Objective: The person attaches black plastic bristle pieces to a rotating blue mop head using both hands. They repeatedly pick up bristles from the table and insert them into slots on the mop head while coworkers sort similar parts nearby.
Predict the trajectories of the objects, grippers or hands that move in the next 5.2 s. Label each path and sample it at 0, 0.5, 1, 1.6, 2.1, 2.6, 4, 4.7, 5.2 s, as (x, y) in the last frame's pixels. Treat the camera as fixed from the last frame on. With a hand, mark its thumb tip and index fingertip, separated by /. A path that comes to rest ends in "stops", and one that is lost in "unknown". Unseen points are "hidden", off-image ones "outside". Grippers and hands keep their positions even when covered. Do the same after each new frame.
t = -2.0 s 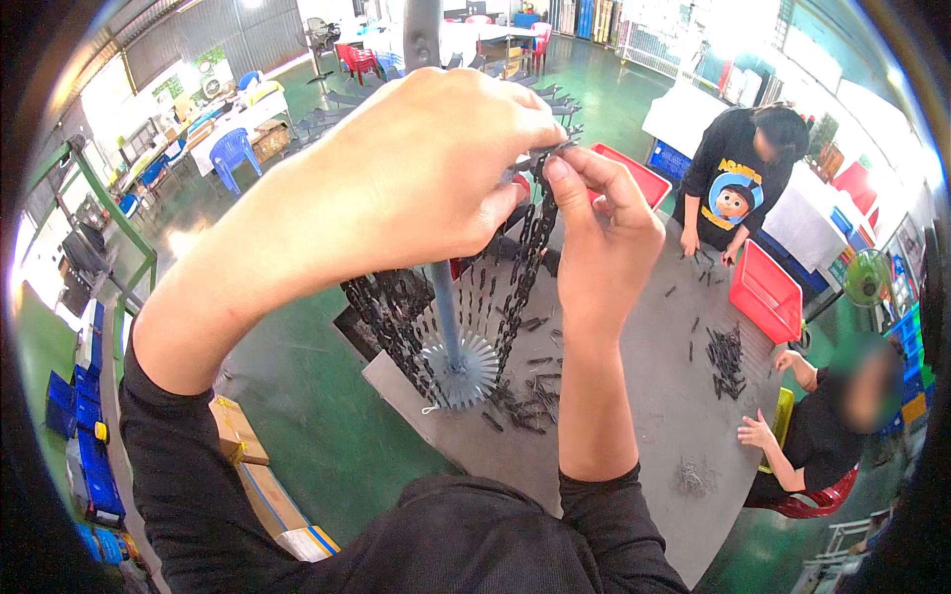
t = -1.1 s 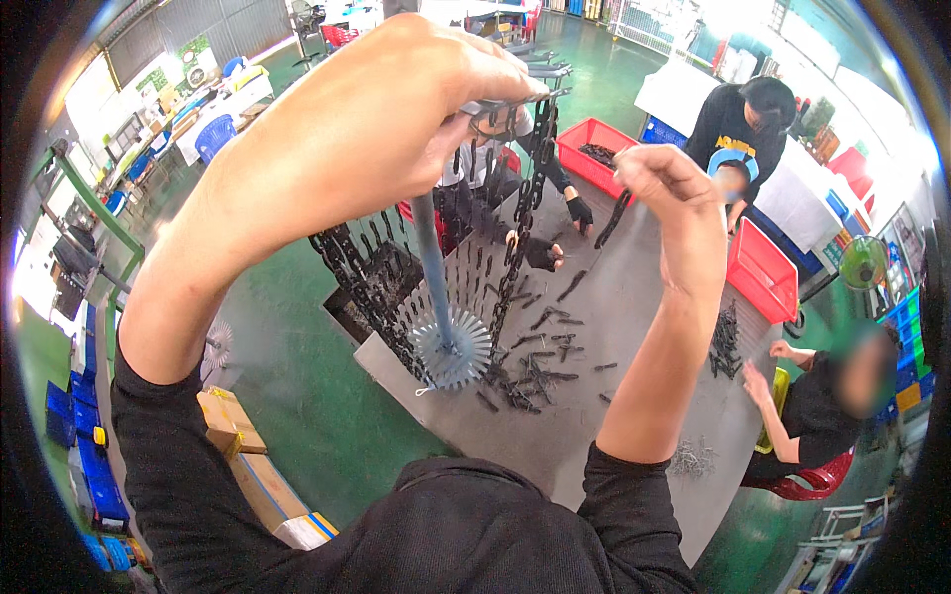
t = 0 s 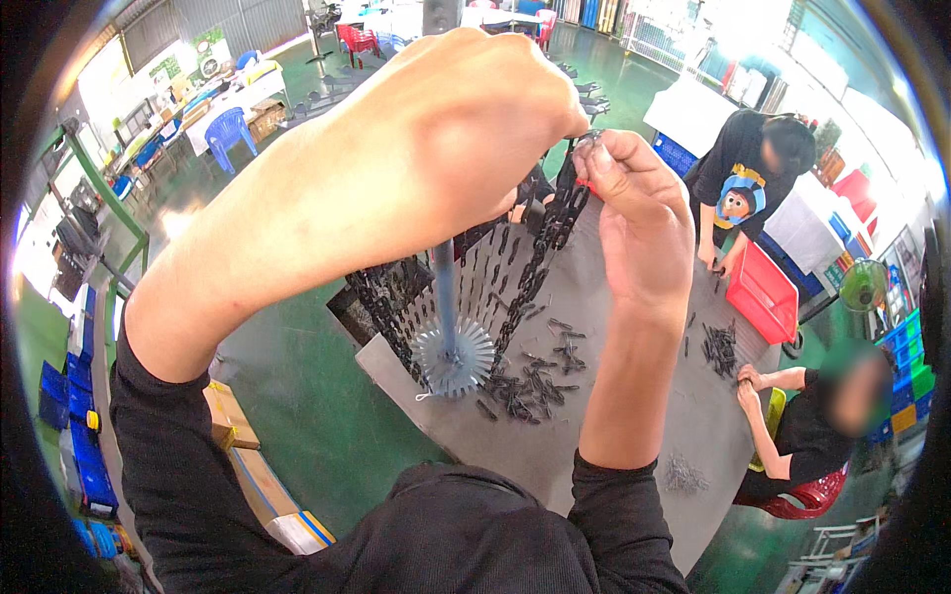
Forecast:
blue-gray metal rack with spoked discs: (444, 267) (450, 266) (464, 268) (476, 261) (460, 246) (447, 258) (447, 254) (455, 266) (459, 260)
chain of black clips: (550, 245) (624, 274) hidden hidden hidden hidden hidden hidden hidden
chain of black clips: hidden hidden (556, 246) (578, 241) hidden hidden hidden hidden hidden
chain of black clips: hidden hidden hidden hidden hidden hidden (548, 228) (635, 269) hidden
left hand: (504, 130)/(566, 111) (491, 127)/(559, 109) (520, 143)/(584, 97) (518, 127)/(587, 109) (492, 123)/(562, 82) (478, 120)/(536, 92) (477, 117)/(544, 92) (459, 124)/(554, 108) (435, 148)/(565, 133)
right hand: (593, 149)/(585, 142) (655, 205)/(649, 201) (574, 148)/(584, 140) (618, 157)/(610, 144) (590, 150)/(602, 137) (561, 126)/(563, 125) (572, 127)/(568, 124) (659, 202)/(663, 192) outside

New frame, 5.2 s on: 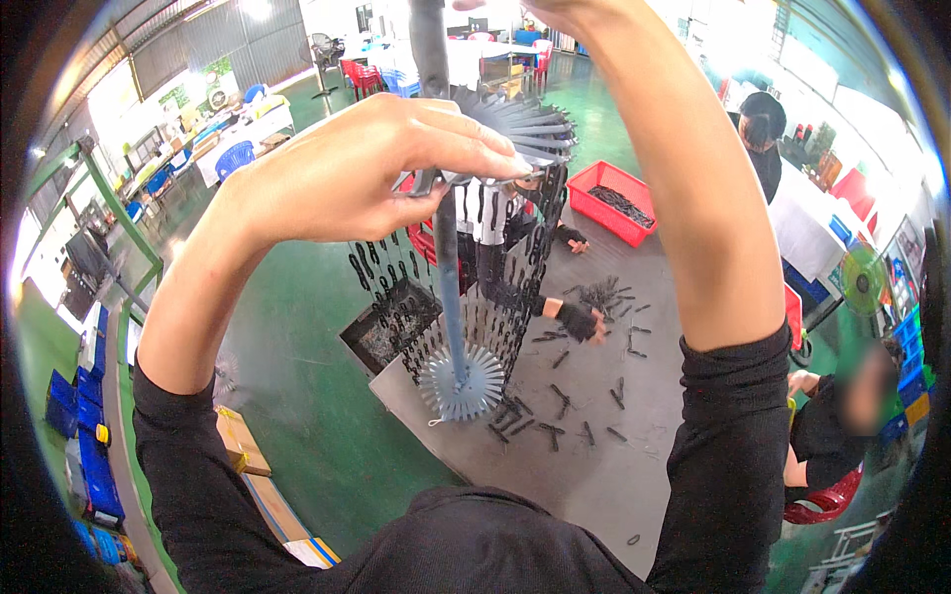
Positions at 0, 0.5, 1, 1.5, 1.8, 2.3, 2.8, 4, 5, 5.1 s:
blue-gray metal rack with spoked discs: (447, 275) (437, 298) (438, 292) (451, 289) (449, 284) (449, 277) (450, 283) (441, 278) (451, 279) (450, 280)
left hand: (425, 188)/(521, 169) (475, 240)/(541, 151) (451, 200)/(525, 156) (460, 194)/(536, 171) (454, 191)/(538, 166) (451, 179)/(523, 138) (470, 173)/(527, 149) (450, 178)/(512, 136) (461, 182)/(523, 130) (463, 186)/(522, 129)
right hand: outside outside (580, 178)/(591, 171) (545, 206)/(555, 199) (560, 204)/(553, 194) (553, 190)/(559, 173) (549, 186)/(552, 174) (529, 172)/(535, 162) (565, 178)/(571, 163) (549, 176)/(556, 162)

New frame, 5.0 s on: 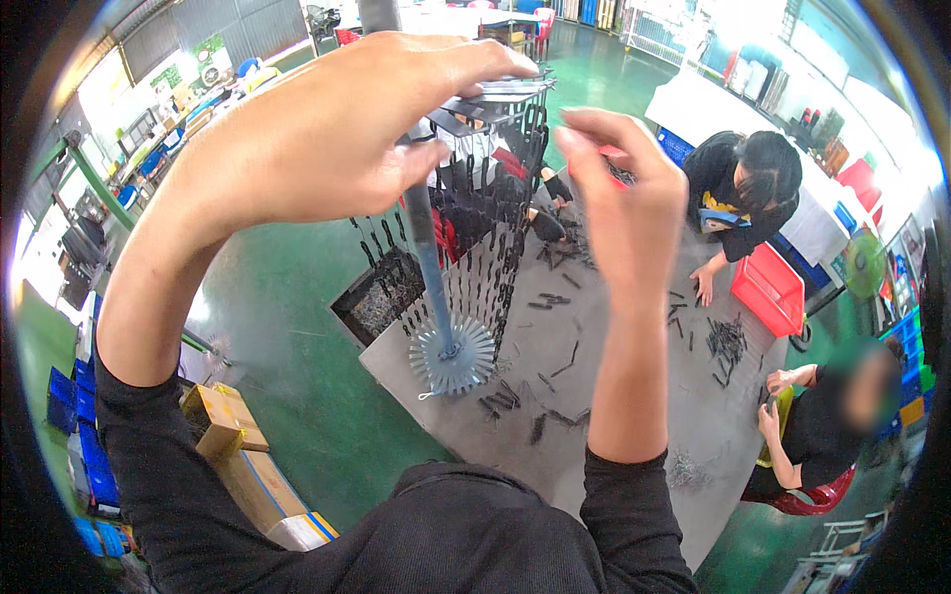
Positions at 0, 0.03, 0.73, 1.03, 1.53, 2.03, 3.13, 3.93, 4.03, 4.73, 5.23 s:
blue-gray metal rack with spoked discs: (426, 255) (425, 257) (427, 271) (416, 261) (416, 254) (418, 257) (414, 243) (419, 259) (417, 256) (403, 261) (410, 264)
chain of black clips: hidden hidden (537, 241) (594, 255) hidden hidden hidden hidden hidden hidden hidden
chain of black clips: hidden hidden hidden hidden (516, 221) (612, 218) hidden hidden hidden hidden hidden
chain of black clips: hidden hidden hidden hidden hidden hidden hidden (524, 230) (552, 260) hidden hidden
chain of black clips: hidden hidden hidden hidden hidden hidden hidden hidden hidden (501, 220) (528, 234)
left hand: (440, 138)/(518, 76) (442, 144)/(516, 75) (442, 139)/(517, 101) (431, 127)/(512, 87) (458, 138)/(504, 84) (426, 121)/(496, 84) (432, 100)/(491, 75) (473, 123)/(517, 94) (465, 115)/(515, 89) (441, 131)/(478, 90) (455, 142)/(517, 107)
right hand: (570, 138)/(579, 122) (552, 135)/(560, 119) (574, 143)/(569, 132) (629, 181)/(631, 167) (528, 124)/(534, 114) (629, 150)/(632, 142) (638, 149)/(638, 138) (551, 130)/(547, 118) (599, 142)/(591, 132) (508, 118)/(513, 110) (571, 138)/(563, 133)

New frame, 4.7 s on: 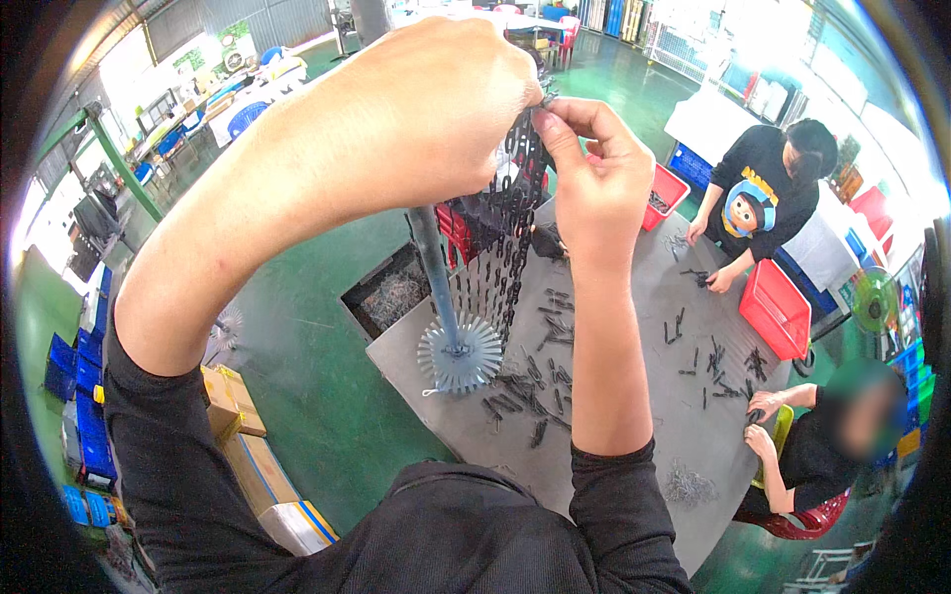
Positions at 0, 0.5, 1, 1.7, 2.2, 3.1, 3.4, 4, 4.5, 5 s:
chain of black clips: (526, 215) (551, 231) hidden hidden hidden hidden hidden hidden hidden hidden
chain of black clips: hidden hidden hidden hidden hidden hidden (520, 217) (630, 234) hidden hidden
left hand: (477, 123)/(513, 88) (491, 133)/(551, 107) (473, 121)/(549, 72) (461, 105)/(531, 82) (474, 116)/(525, 70) (471, 121)/(533, 76) (487, 115)/(527, 79) (461, 106)/(522, 85) (458, 112)/(523, 89) (450, 119)/(531, 94)
right hand: (539, 118)/(544, 110) (598, 141)/(590, 136) (601, 144)/(610, 130) (642, 149)/(637, 139) (533, 119)/(544, 108) (599, 150)/(604, 139) (539, 123)/(547, 117) (642, 163)/(646, 158) (549, 126)/(548, 118) (601, 157)/(607, 148)

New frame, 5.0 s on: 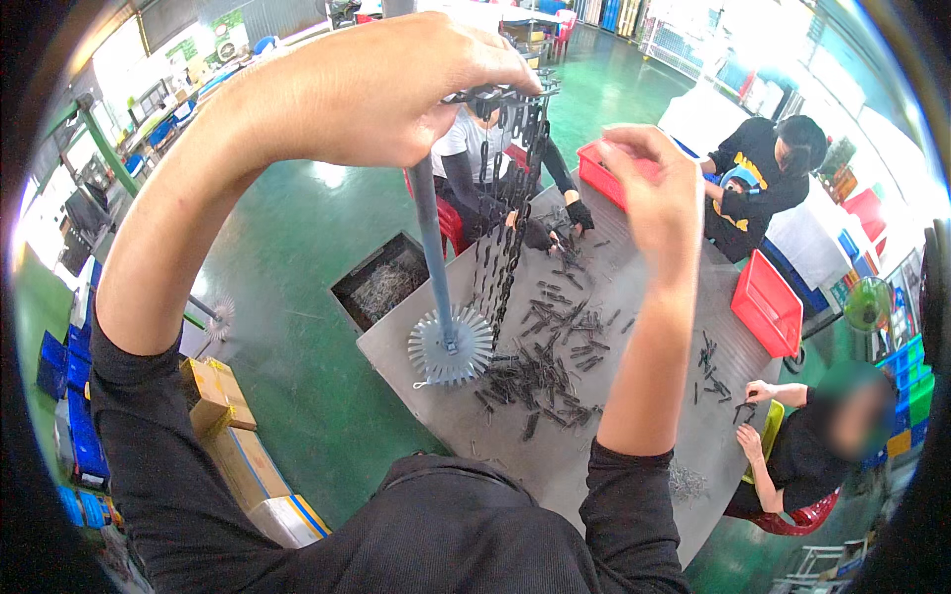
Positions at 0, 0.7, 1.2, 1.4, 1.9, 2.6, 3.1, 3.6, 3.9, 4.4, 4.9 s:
chain of black clips: hidden hidden (524, 211) (548, 220) hidden hidden hidden hidden hidden hidden hidden
chain of black clips: hidden hidden hidden hidden hidden hidden (521, 210) (583, 215) hidden hidden hidden
chain of black clips: hidden hidden hidden hidden hidden hidden hidden hidden hidden (530, 215) (620, 238)
left hand: (449, 105)/(534, 81) (457, 97)/(515, 74) (495, 112)/(550, 81) (478, 99)/(541, 81) (467, 124)/(529, 81) (445, 113)/(526, 90) (475, 131)/(520, 78) (479, 121)/(560, 87) (457, 128)/(535, 85) (484, 140)/(523, 87) (444, 118)/(519, 78)
right hand: (601, 149)/(607, 140) (633, 143)/(631, 137) (549, 116)/(554, 108) (586, 124)/(584, 116) (563, 142)/(567, 125) (618, 159)/(624, 138) (548, 107)/(548, 96) (626, 146)/(617, 134) (644, 169)/(647, 155) (553, 114)/(552, 107) (633, 168)/(637, 158)

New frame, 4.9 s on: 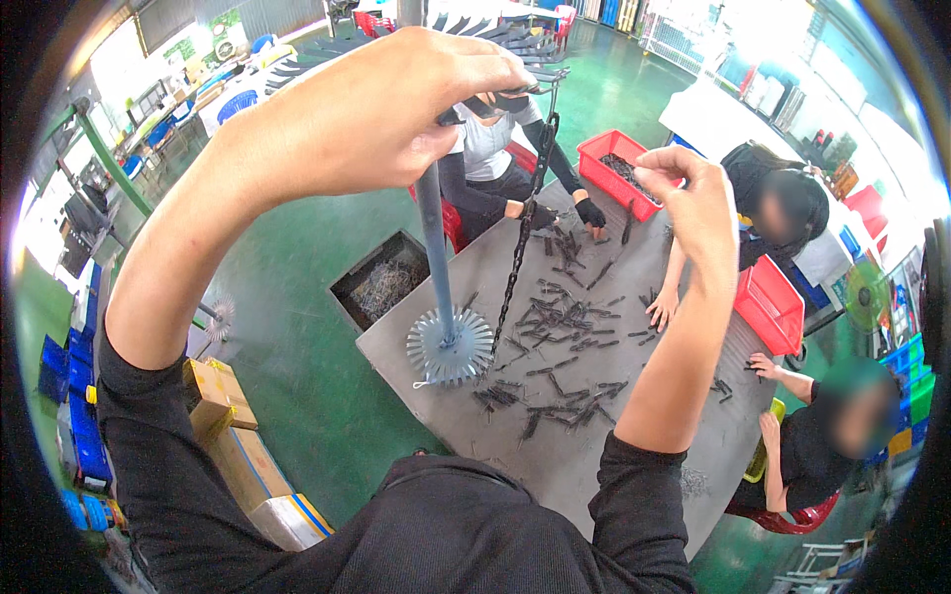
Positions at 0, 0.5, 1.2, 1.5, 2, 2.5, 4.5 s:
chain of black clips: hidden (528, 206) (555, 227) (553, 224) (619, 258) hidden hidden
left hand: (439, 119)/(517, 77) (467, 116)/(527, 74) (483, 135)/(566, 103) (501, 138)/(568, 102) (477, 126)/(567, 95) (506, 128)/(558, 94) (203, 204)/(203, 173)
right hand: (636, 168)/(640, 157) (549, 107)/(546, 99) (592, 145)/(584, 136) (589, 137)/(582, 129) (646, 194)/(646, 180) (579, 122)/(580, 115) unknown

